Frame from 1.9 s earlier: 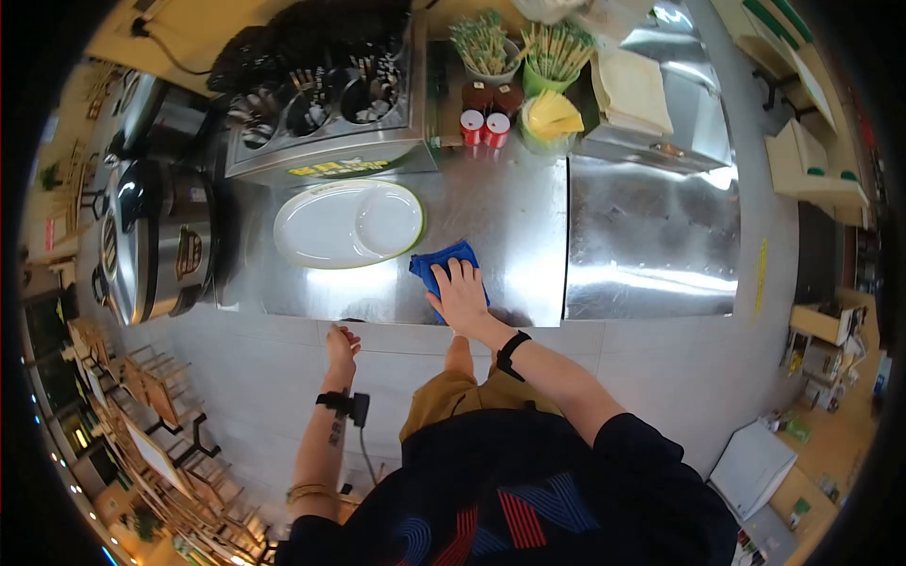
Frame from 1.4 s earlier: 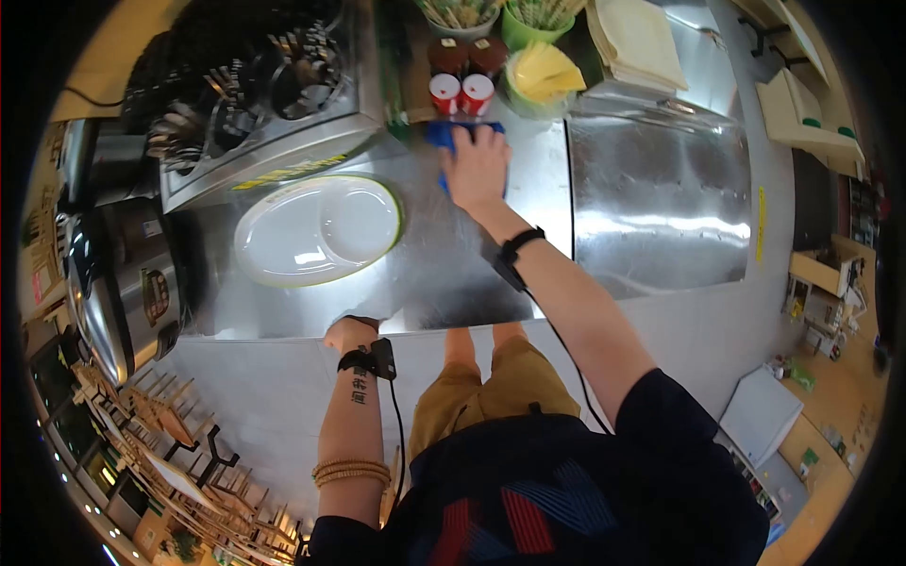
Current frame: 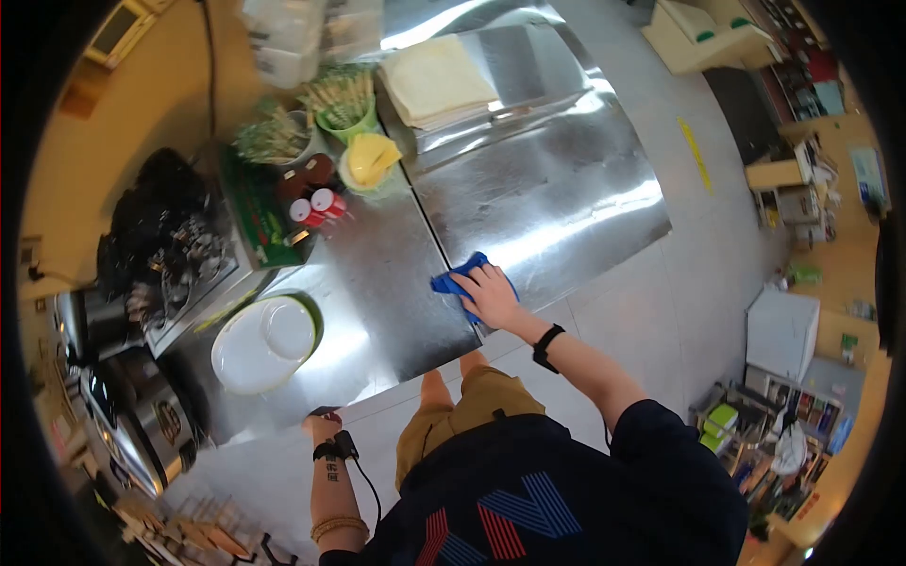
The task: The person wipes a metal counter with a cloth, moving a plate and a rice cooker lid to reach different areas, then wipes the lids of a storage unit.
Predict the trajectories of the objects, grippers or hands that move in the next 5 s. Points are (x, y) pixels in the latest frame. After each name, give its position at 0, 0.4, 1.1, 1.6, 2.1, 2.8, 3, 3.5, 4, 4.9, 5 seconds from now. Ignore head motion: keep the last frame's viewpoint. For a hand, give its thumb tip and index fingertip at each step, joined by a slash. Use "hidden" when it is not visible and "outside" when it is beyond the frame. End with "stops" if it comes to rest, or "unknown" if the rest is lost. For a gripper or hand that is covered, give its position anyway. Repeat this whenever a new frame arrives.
blue cleaning cloth: (464, 279) (395, 225) (360, 268) (350, 365) (259, 424) (207, 431) (204, 430) (211, 446) (203, 418) (148, 324) (142, 316)
left hand: (316, 403)/(323, 398) (371, 482)/(378, 481) (424, 502)/(424, 499) (356, 510)/(359, 507) (315, 512)/(318, 510) unknown
right hand: (465, 298)/(457, 277) (393, 230)/(386, 217) (361, 283)/(367, 266) (363, 372)/(355, 360) (270, 432)/(259, 424) (216, 438)/(205, 433) (212, 438)/(200, 431) (221, 450)/(211, 445) (210, 431)/(202, 419) (155, 330)/(148, 320) (149, 318)/(143, 312)

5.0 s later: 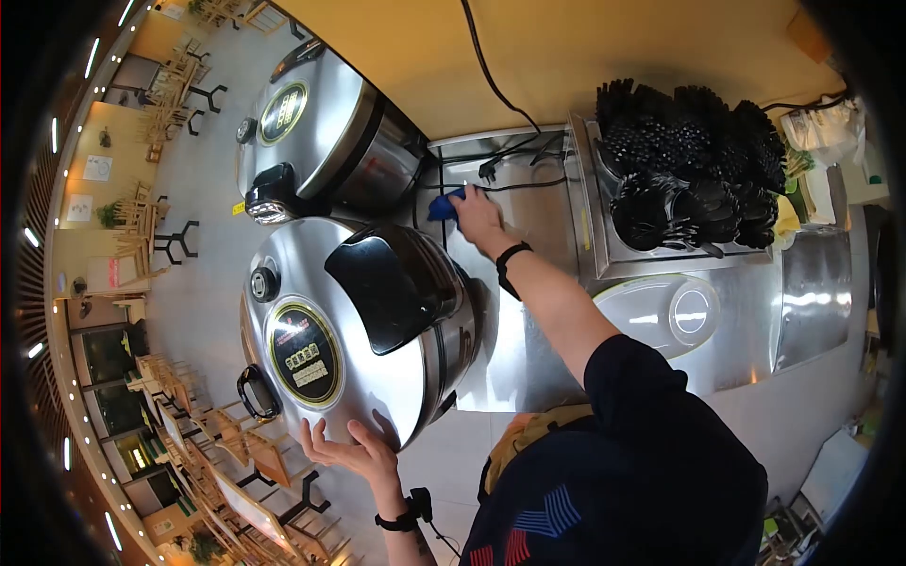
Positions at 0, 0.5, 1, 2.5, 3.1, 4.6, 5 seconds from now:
blue cleaning cloth: (449, 204) (516, 212) (533, 191) (441, 210) (470, 225) (614, 374) (544, 337)
left hand: (348, 421)/(318, 421) (346, 422)/(316, 426) (347, 422)/(317, 425) (355, 419)/(325, 416) (349, 421)/(330, 421) (366, 433)/(347, 427) (363, 428)/(345, 425)
right hand: (463, 212)/(453, 199) (521, 214)/(519, 201) (543, 194)/(546, 185) (452, 217)/(444, 202) (468, 243)/(461, 229) (618, 386)/(621, 367) (548, 353)/(544, 329)

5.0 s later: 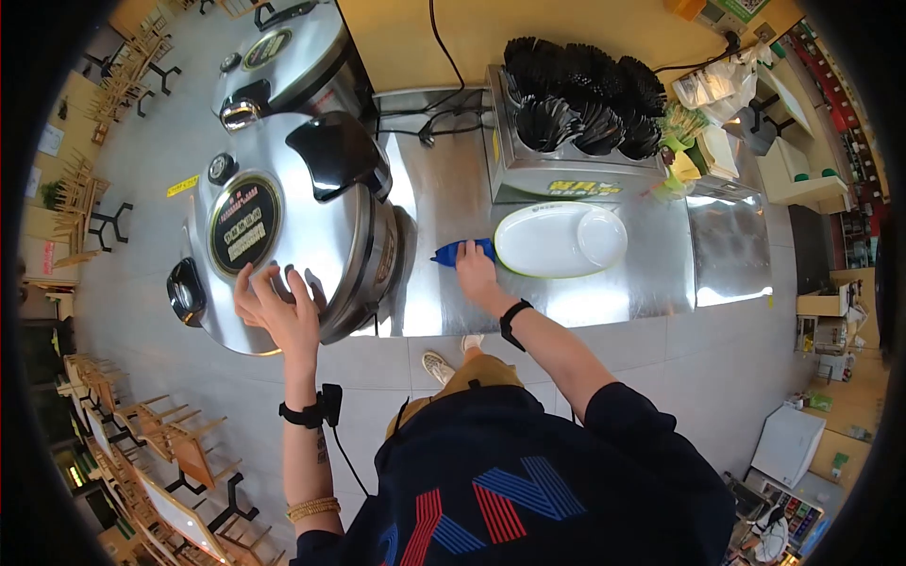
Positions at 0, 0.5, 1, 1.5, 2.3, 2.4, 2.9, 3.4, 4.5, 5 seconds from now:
blue cleaning cloth: (462, 253) (459, 191) (459, 147) (420, 177) (451, 168) (452, 165) (469, 260) (570, 308) (636, 222) (635, 246)
left hand: (291, 274)/(275, 270) (291, 272)/(274, 266) (291, 267)/(274, 266) (293, 265)/(278, 264) (292, 267)/(281, 268) (291, 268)/(280, 269) (293, 270)/(273, 265) (295, 278)/(275, 271) (510, 257)/(492, 262) (503, 262)/(498, 252)
right hand: (466, 269)/(462, 246) (464, 195)/(468, 178) (436, 153)/(443, 142) (426, 199)/(412, 177) (449, 180)/(444, 164) (452, 178)/(449, 162) (479, 281)/(467, 261) (579, 329)/(575, 312) (638, 235)/(639, 222) (637, 262)/(638, 245)

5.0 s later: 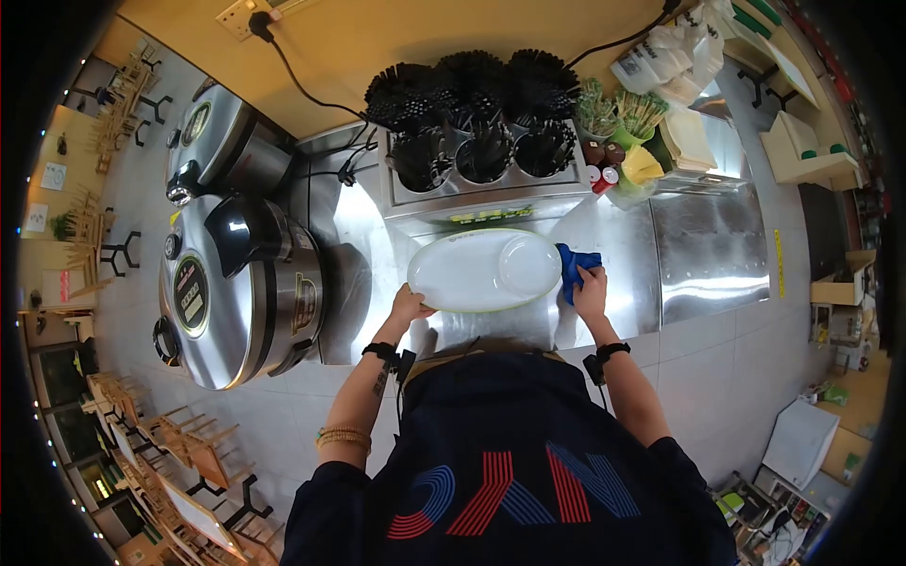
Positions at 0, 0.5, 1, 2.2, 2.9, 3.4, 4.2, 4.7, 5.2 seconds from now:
blue cleaning cloth: (575, 266) (480, 242) (439, 248) (503, 247) (503, 313) (356, 356) (476, 344) (462, 330) (583, 287)
white oval plate with green rim: (484, 270) (410, 326) (404, 338) (405, 315) (409, 283) stops
left hand: (422, 296)/(422, 283) (357, 357)/(356, 346) (351, 366)/(348, 357) (369, 351)/(379, 351) (363, 361)/(366, 372) (370, 461)/(376, 468) (379, 416)/(376, 411) (377, 388)/(380, 385) (398, 402)/(404, 398)
right hand: (577, 284)/(578, 265) (480, 262)/(478, 246) (456, 259)/(442, 252) (521, 259)/(508, 244) (505, 331)/(503, 307) (370, 364)/(360, 356) (496, 356)/(482, 342) (480, 339)/(464, 326) (576, 303)/(585, 283)

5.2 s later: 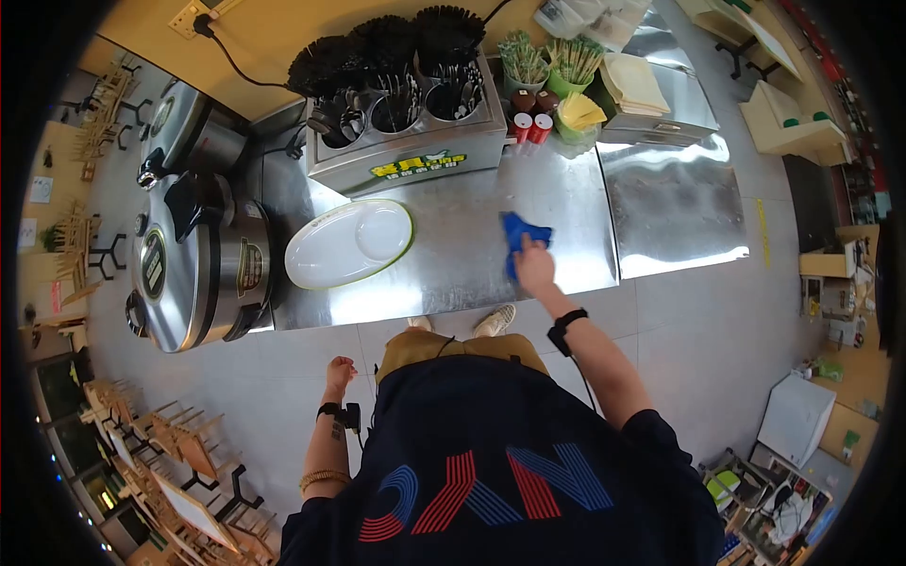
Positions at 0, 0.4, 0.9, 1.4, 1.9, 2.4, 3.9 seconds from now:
blue cleaning cloth: (524, 238) (449, 243) (400, 191) (523, 187) (460, 254) (444, 280) (329, 320)
left hand: (347, 366)/(352, 363) (362, 392)/(364, 391) (377, 408)/(377, 414) (378, 382)/(374, 380) (367, 369)/(363, 369) (375, 372)/(368, 368) (380, 418)/(386, 417)
right hand: (517, 254)/(526, 234) (460, 253)/(453, 241) (404, 202)/(407, 192) (527, 191)/(531, 179) (479, 260)/(463, 252) (461, 290)/(441, 279) (337, 322)/(327, 319)

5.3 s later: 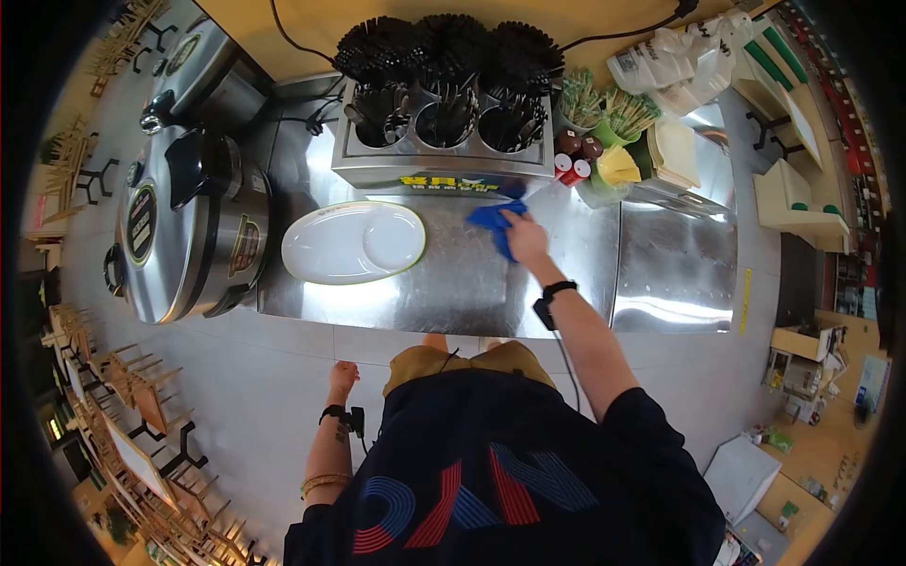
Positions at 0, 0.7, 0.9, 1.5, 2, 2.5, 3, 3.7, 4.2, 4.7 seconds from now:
blue cleaning cloth: (495, 221) (492, 253) (544, 225) (536, 217) (609, 219) (546, 254) (622, 223) (601, 263) (505, 235) (520, 313)
left hand: (354, 365)/(355, 367) (398, 396)/(398, 396) (398, 399)/(398, 400) (386, 387)/(387, 389) (388, 394)/(388, 394) (408, 363)/(407, 366) (426, 397)/(425, 398) (421, 393)/(422, 390) (426, 429)/(423, 428) (406, 393)/(407, 394)
right hand: (508, 229)/(503, 210) (498, 270)/(493, 253) (552, 236)/(551, 220) (527, 223)/(532, 204) (612, 225)/(615, 209) (545, 274)/(543, 253) (618, 234)/(625, 218) (607, 273)/(608, 255) (504, 244)/(505, 221) (536, 328)/(521, 307)

